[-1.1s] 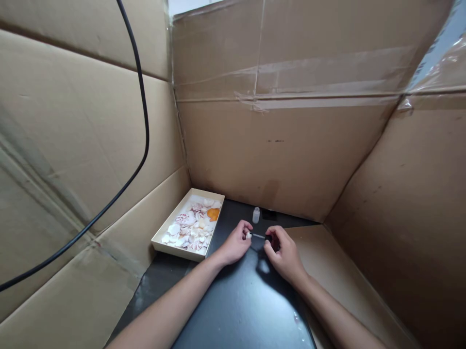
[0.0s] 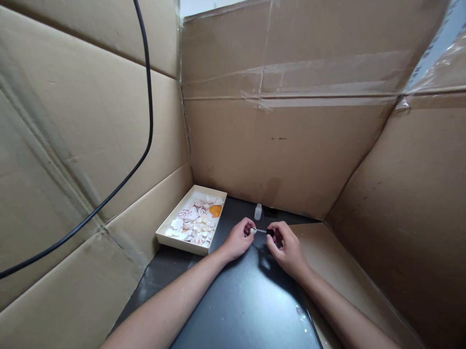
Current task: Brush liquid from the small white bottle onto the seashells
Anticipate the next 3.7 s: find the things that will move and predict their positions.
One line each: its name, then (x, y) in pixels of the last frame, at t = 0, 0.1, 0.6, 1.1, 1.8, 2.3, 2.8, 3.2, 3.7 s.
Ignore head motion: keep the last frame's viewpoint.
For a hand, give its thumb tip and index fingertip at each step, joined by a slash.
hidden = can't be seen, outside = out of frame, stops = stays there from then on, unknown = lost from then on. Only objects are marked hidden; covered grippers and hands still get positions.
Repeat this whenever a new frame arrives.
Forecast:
left hand: (255, 233)/(255, 230) (256, 232)/(255, 229) (256, 232)/(257, 226) (254, 234)/(257, 227) (251, 233)/(251, 227) (252, 233)/(252, 226) (253, 232)/(251, 226) (251, 232)/(253, 227) (212, 216)/(216, 218)

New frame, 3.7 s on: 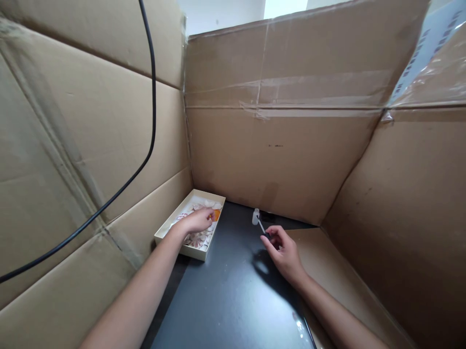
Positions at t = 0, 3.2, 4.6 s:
small brush with black cap handle: (264, 230) (247, 218) (271, 211)
left hand: (210, 220)/(214, 221) (255, 226)/(249, 235) (264, 223)/(252, 213)
right hand: (263, 237)/(267, 235) (270, 237)/(273, 240) (271, 214)/(270, 214)

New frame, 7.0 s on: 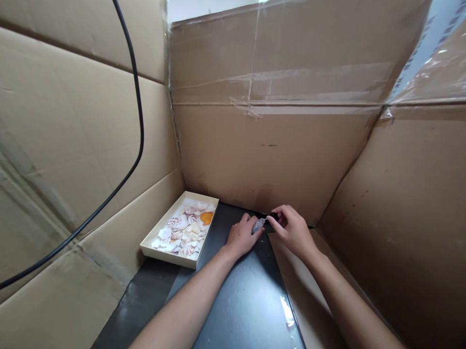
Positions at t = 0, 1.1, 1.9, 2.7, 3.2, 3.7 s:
small brush with black cap handle: (270, 216) (272, 214) (261, 216) stops
left hand: (262, 229)/(258, 225) (256, 227)/(252, 224) (197, 225)/(203, 223) (195, 216)/(198, 218) (194, 212)/(201, 213) (198, 217)/(201, 217)

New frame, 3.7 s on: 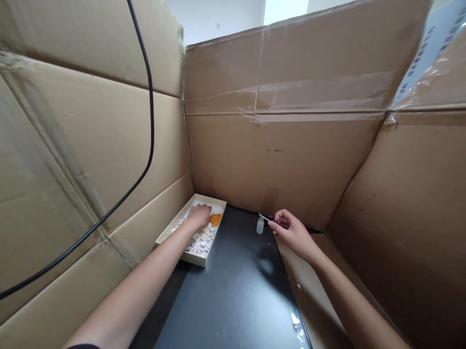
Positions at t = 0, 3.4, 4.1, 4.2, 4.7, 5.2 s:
small brush with black cap handle: (267, 219) (217, 202) (219, 204) (219, 204) (242, 221) (268, 245)
left hand: (208, 218)/(210, 218) (227, 206)/(218, 217) (229, 208)/(220, 218) (229, 208)/(220, 219) (252, 227)/(251, 237) (251, 247)/(253, 246)

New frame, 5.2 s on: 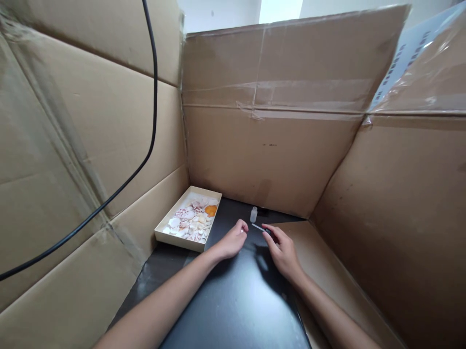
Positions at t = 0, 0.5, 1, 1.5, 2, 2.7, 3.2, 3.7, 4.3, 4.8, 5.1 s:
small brush with black cap handle: (262, 230) (262, 234) (260, 237) (259, 238) (258, 239) (263, 235) (262, 236) (263, 237) (263, 237) (266, 234) (262, 236)
small white seashell: (242, 230) (246, 235) stops
left hand: (246, 232)/(248, 231) (252, 239)/(249, 236) (253, 241)/(250, 237) (251, 242)/(251, 237) (250, 243)/(250, 237) (248, 242)/(248, 236) (249, 241)/(249, 236) (250, 242)/(250, 236) (253, 241)/(252, 237) (252, 240)/(251, 234) (249, 239)/(249, 235)
right hand: (265, 231)/(261, 225) (264, 237)/(264, 234) stops

